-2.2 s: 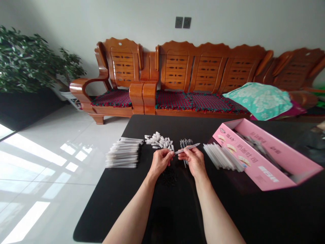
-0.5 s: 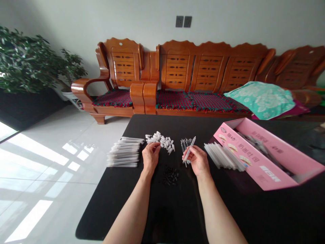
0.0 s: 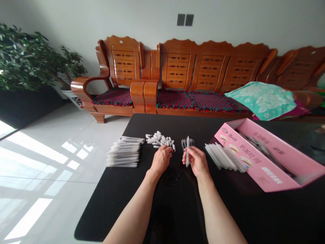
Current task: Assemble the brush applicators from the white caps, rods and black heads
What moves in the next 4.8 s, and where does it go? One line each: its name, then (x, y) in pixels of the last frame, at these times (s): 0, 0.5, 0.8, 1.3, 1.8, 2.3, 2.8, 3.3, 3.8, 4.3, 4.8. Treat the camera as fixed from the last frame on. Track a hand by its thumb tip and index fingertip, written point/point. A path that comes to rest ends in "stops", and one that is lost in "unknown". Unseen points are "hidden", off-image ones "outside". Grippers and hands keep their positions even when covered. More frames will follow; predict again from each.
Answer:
translucent white applicator tube: (188, 151) (187, 158) (177, 155) (176, 155) (177, 156) (176, 156) (122, 142) hidden hidden hidden hidden
left hand: (170, 155)/(174, 153) (169, 147)/(169, 147) (163, 143)/(163, 143) (169, 146)/(168, 145) (171, 147)/(169, 147) (169, 146)/(168, 145) (108, 141)/(108, 140) (109, 144)/(108, 142) (116, 141)/(117, 137) (159, 146)/(162, 145) (170, 153)/(173, 150)
right hand: (188, 149)/(186, 149) (186, 150)/(182, 151) (178, 156)/(176, 158) (178, 156)/(176, 159) (178, 156)/(178, 163) (178, 155)/(175, 159) (182, 151)/(179, 153) (183, 152)/(180, 153) (206, 149)/(204, 148) (209, 152)/(210, 156) (191, 147)/(191, 150)

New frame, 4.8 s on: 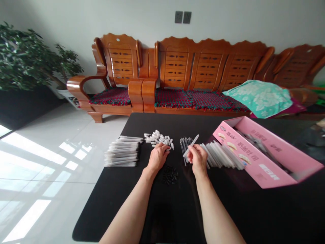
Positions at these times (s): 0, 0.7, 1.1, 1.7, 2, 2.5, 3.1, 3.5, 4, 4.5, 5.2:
translucent white applicator tube: (191, 146) (183, 151) (179, 153) (200, 145) (200, 144) (199, 144) (197, 144) (201, 144) (201, 145) (190, 144) (184, 148)
thin dark rod: hidden hidden hidden hidden hidden (181, 149) (173, 145) (174, 152) (176, 154) (177, 152) hidden
left hand: (168, 151)/(171, 149) (167, 146)/(168, 145) (163, 144)/(163, 143) (165, 149)/(167, 145) (185, 163)/(189, 160) (183, 163)/(182, 159) (167, 154)/(169, 151) (170, 156)/(172, 155) (171, 158)/(173, 157) (175, 154)/(174, 153) (159, 146)/(158, 146)
right hand: (189, 145)/(189, 148) (183, 149)/(182, 152) (179, 152)/(179, 154) (198, 146)/(197, 147) (199, 146)/(197, 146) unknown

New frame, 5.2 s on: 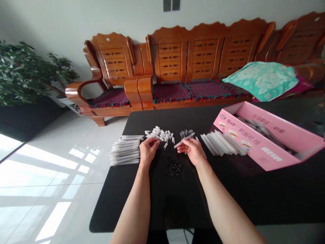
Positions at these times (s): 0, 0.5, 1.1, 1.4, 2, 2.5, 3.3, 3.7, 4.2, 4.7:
left hand: (160, 141)/(160, 141) (165, 157)/(164, 156) (171, 148)/(169, 147) (171, 149)/(170, 146) (172, 149)/(170, 145) (174, 148)/(170, 145) (176, 147)/(172, 149) (174, 145)/(173, 151) stops

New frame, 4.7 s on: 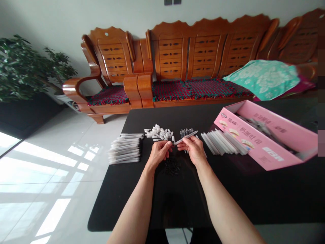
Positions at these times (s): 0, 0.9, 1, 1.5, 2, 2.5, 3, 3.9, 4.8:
translucent white applicator tube: (185, 138) (186, 138) (186, 138) (186, 138) (186, 138) (195, 136) (189, 138) (173, 146) (174, 146)
left hand: (173, 143)/(174, 147) (175, 144)/(172, 145) (172, 142)/(173, 145) (173, 143)/(173, 147) (175, 144)/(173, 148) (160, 137)/(161, 139) (167, 144)/(168, 142) (161, 137)/(161, 136) (165, 138)/(165, 139)
right hand: (183, 138)/(183, 139) (183, 138)/(183, 139) (183, 138)/(184, 139) (183, 138)/(183, 139) (183, 138)/(183, 139) (192, 135)/(192, 137) (186, 139)/(186, 140) (175, 148)/(175, 154) (175, 147)/(173, 152)

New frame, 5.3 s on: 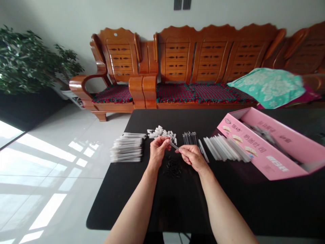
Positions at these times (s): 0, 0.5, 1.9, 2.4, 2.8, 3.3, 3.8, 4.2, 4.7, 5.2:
translucent white applicator tube: (177, 148) (128, 138) hidden hidden hidden hidden hidden hidden hidden hidden
translucent white applicator tube: (204, 150) (204, 150) (204, 150) (202, 146) (199, 143) (189, 144) (193, 141) (197, 140) stops
left hand: (171, 140)/(170, 140) (117, 136)/(116, 135) (164, 141)/(166, 138) (167, 143)/(171, 142) (172, 145)/(177, 142) (169, 158)/(171, 156) (177, 148)/(177, 146) (174, 148)/(174, 148) (182, 153)/(187, 152) (182, 156)/(183, 155)
right hand: (180, 149)/(177, 153) (185, 144)/(180, 145) (209, 142)/(208, 142) (202, 149)/(203, 151) (199, 142)/(199, 146) (188, 143)/(186, 142) (191, 141)/(191, 141) (194, 140)/(195, 140) stops

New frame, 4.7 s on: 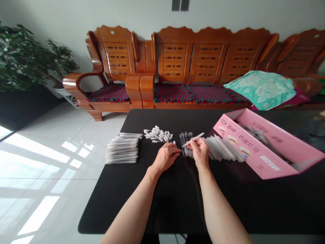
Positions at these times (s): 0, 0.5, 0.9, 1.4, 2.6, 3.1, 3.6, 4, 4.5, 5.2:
translucent white applicator tube: (193, 140) (193, 140) (193, 140) (197, 139) (200, 139) (188, 141) (193, 141) (193, 141) (191, 141) (187, 141)
left hand: (179, 154)/(183, 152) (178, 156)/(180, 155) (174, 153)/(173, 154) (170, 150)/(171, 151) (170, 147)/(172, 149) (172, 146)/(172, 143) (162, 145)/(164, 145) (162, 144)/(164, 142) (168, 144)/(168, 144) (172, 145)/(171, 145)
right hand: (190, 139)/(191, 140) (190, 139)/(191, 140) (191, 139)/(192, 139) (196, 138)/(197, 139) (198, 137)/(199, 139) (186, 141)/(186, 141) (193, 140)/(191, 139) (193, 140)/(191, 139) (190, 140)/(189, 140) (185, 141)/(186, 141)

